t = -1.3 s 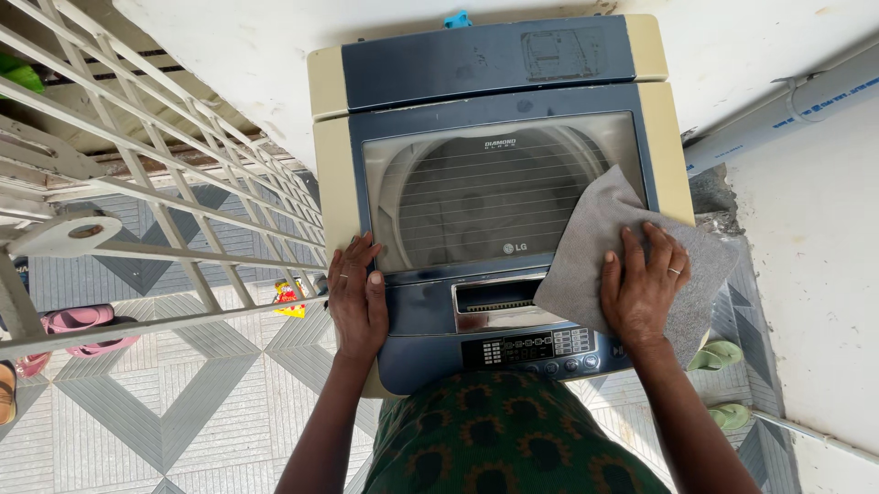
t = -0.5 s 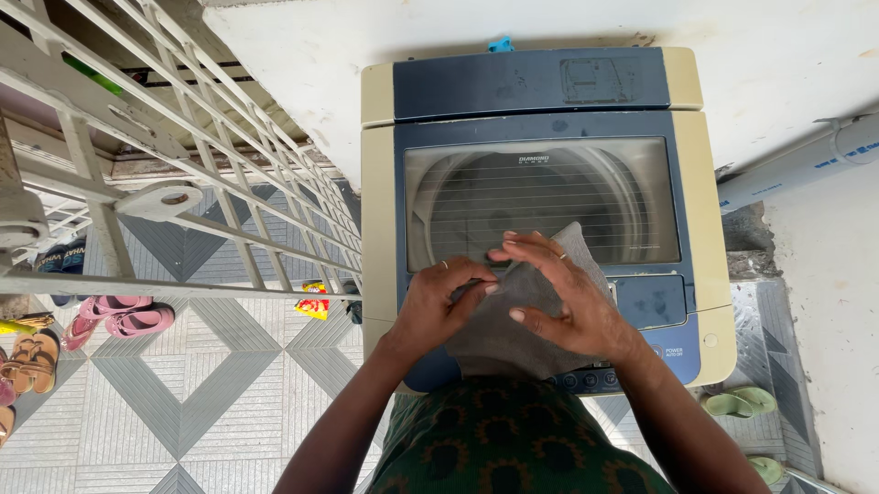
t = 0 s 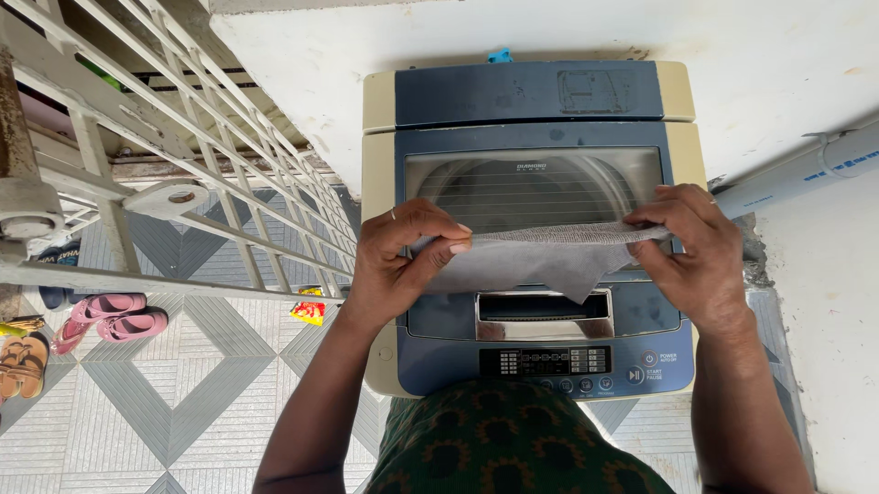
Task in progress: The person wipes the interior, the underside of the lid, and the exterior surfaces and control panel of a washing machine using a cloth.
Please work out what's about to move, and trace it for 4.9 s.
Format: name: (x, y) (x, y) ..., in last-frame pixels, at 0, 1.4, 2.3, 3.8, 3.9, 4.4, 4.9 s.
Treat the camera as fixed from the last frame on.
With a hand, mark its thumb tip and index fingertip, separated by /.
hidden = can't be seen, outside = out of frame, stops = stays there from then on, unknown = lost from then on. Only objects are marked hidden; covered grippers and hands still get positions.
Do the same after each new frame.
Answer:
grey cleaning cloth: (543, 257) (613, 278) (621, 262) (647, 141) (647, 145) (497, 114) (474, 114)
left hand: (467, 250)/(469, 239) (642, 450)/(647, 460) (356, 264)/(373, 260) (434, 270)/(412, 243) (434, 270)/(412, 243) (435, 267)/(414, 243) (432, 275)/(413, 248)
right hand: (624, 243)/(627, 226) (578, 284)/(588, 254) (594, 278)/(609, 238) (656, 106)/(683, 91) (650, 111)/(677, 95) (458, 96)/(470, 62) (445, 107)/(446, 78)

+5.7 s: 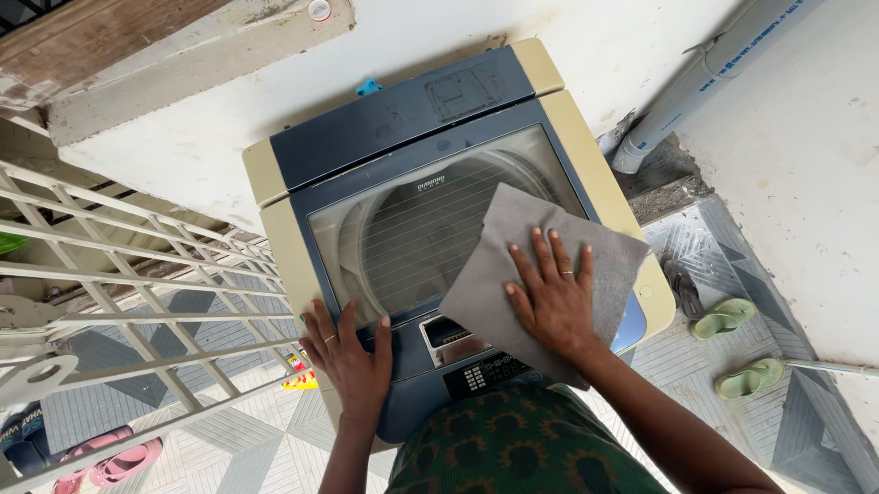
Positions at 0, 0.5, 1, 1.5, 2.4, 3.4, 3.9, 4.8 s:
grey cleaning cloth: (544, 279) (493, 298) (377, 333) (566, 241) (503, 304) (495, 319) (512, 313) (582, 281)
left hand: (385, 320)/(353, 299) (554, 326)/(525, 280) (419, 329)/(374, 307) (634, 291)/(605, 234) (571, 320)/(530, 272) (394, 310)/(363, 293) stops
right hand: (511, 287)/(516, 247) (595, 255)/(608, 227) (600, 263)/(611, 236) (652, 262)/(650, 229) (615, 259)/(621, 234) (451, 342)/(475, 313) (483, 322)/(494, 307) (543, 317)/(547, 276)

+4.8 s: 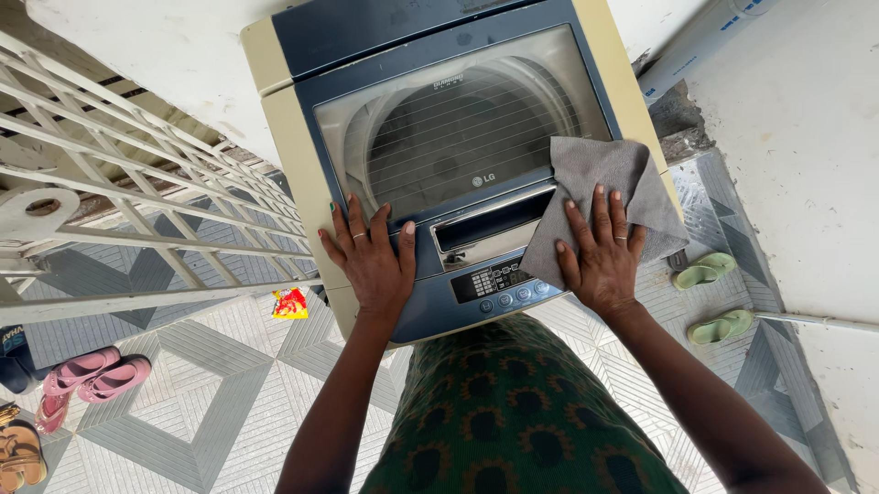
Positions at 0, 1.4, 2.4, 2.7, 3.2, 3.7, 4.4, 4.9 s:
grey cleaning cloth: (604, 209) (539, 241) (588, 196) (422, 229) (567, 186) (516, 212) (626, 184) (457, 240)
left hand: (410, 227)/(384, 209) (403, 234)/(390, 219) (403, 234)/(375, 208) (369, 256)/(337, 219) (355, 245)/(333, 217) (369, 235)/(344, 207) (369, 230)/(344, 203) (368, 235)/(349, 214)
right hand: (560, 243)/(567, 203) (497, 241)/(526, 237) (536, 217)/(552, 178) (381, 275)/(366, 243) (524, 192)/(535, 157) (465, 253)/(470, 207) (579, 200)/(598, 164) (420, 293)/(406, 253)

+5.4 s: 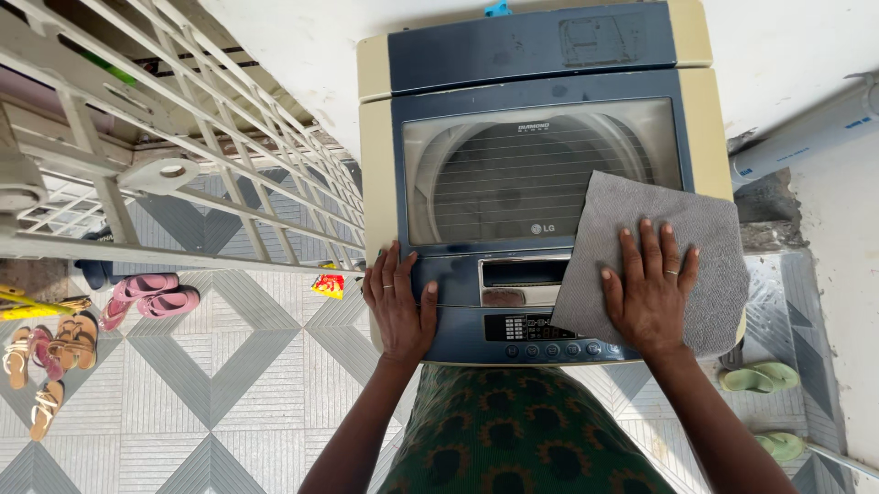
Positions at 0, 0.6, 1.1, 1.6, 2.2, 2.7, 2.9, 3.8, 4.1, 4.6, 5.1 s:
grey cleaning cloth: (657, 263) (402, 204) (507, 77) (674, 150) (608, 167) (452, 181) (466, 234) (571, 275) (490, 289) (530, 291) (549, 288)
left hand: (431, 282)/(411, 255) (415, 254)/(384, 232) (439, 254)/(415, 231) (438, 261)/(413, 236) (437, 257)/(412, 235) (411, 258)/(391, 228) (404, 261)/(385, 233) (407, 262)/(386, 234) (401, 263)/(382, 234) (402, 260)/(382, 231) (404, 254)/(385, 226)
right hand: (608, 270)/(626, 232) (390, 259)/(364, 237) (463, 62)/(469, 31) (675, 139)/(702, 108) (550, 155)/(585, 116) (396, 205)/(409, 160) (417, 269)/(417, 231) (511, 279)/(536, 242) (463, 316)/(481, 286) (490, 302)/(525, 289) (531, 288)/(549, 280)

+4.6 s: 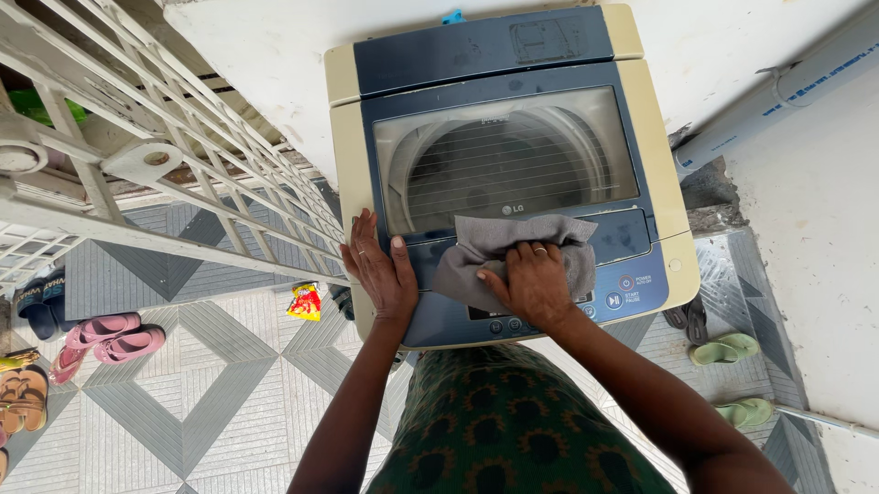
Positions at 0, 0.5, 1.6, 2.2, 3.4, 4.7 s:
grey cleaning cloth: (516, 261) (533, 254) (505, 277) (657, 227) (499, 267) (509, 267)
left hand: (395, 236)/(372, 213) (396, 231)/(374, 209) (403, 230)/(389, 210) (403, 230)/(390, 209) (399, 231)/(386, 211) (397, 232)/(387, 215)
right hand: (480, 274)/(511, 261) (518, 255)/(532, 247) (474, 315)/(470, 277) (636, 243)/(660, 218) (459, 273)/(484, 262) (465, 285)/(490, 252)

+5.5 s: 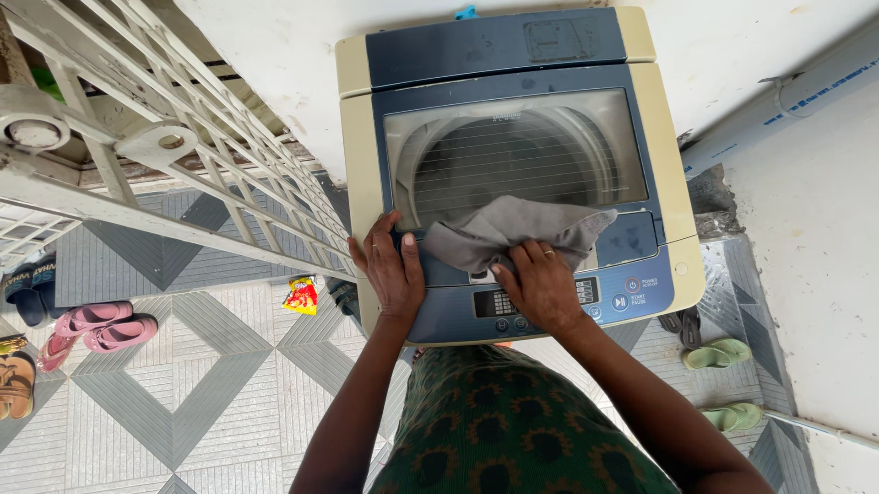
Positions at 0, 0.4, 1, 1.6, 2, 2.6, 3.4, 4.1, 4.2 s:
grey cleaning cloth: (519, 236) (515, 239) (549, 235) (549, 281) (549, 256) (479, 262) (553, 244) (431, 231) (429, 232)
left hand: (407, 233)/(396, 216) (408, 231)/(398, 215) (410, 230)/(399, 215) (408, 231)/(399, 215) (409, 233)/(399, 217) (397, 238)/(382, 214) (406, 237)/(392, 215) (467, 248)/(442, 210) (454, 247)/(429, 211)
right hand: (495, 267)/(514, 254) (463, 281)/(495, 264) (534, 267)/(536, 255) (500, 264)/(506, 254) (590, 185)/(628, 149) (417, 288)/(418, 242) (508, 227)/(524, 197) (647, 226)/(670, 209) (647, 226)/(667, 210)

